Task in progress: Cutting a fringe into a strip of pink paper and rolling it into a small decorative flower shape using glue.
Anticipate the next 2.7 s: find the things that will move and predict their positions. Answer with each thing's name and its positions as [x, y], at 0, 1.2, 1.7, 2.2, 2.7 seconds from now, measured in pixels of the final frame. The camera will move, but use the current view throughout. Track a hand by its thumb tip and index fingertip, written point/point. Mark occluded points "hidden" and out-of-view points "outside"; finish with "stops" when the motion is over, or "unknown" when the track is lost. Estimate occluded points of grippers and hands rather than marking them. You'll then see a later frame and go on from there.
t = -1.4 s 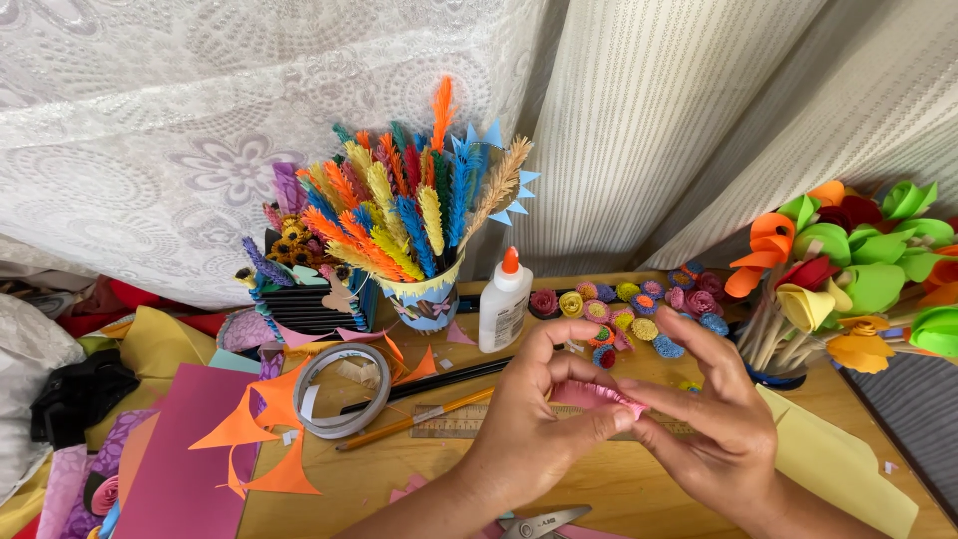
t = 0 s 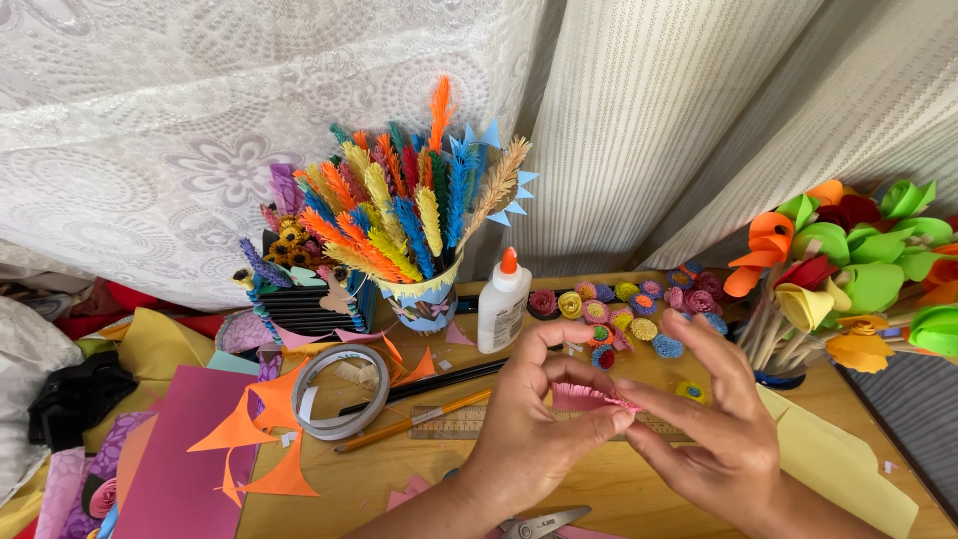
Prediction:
pink fringed paper strip: [596, 398] [623, 403] [618, 402] [621, 396] [627, 407]
right hand: [624, 420]/[624, 385] [640, 431]/[643, 396] [633, 428]/[637, 386] [635, 411]/[638, 379] [632, 428]/[634, 390]

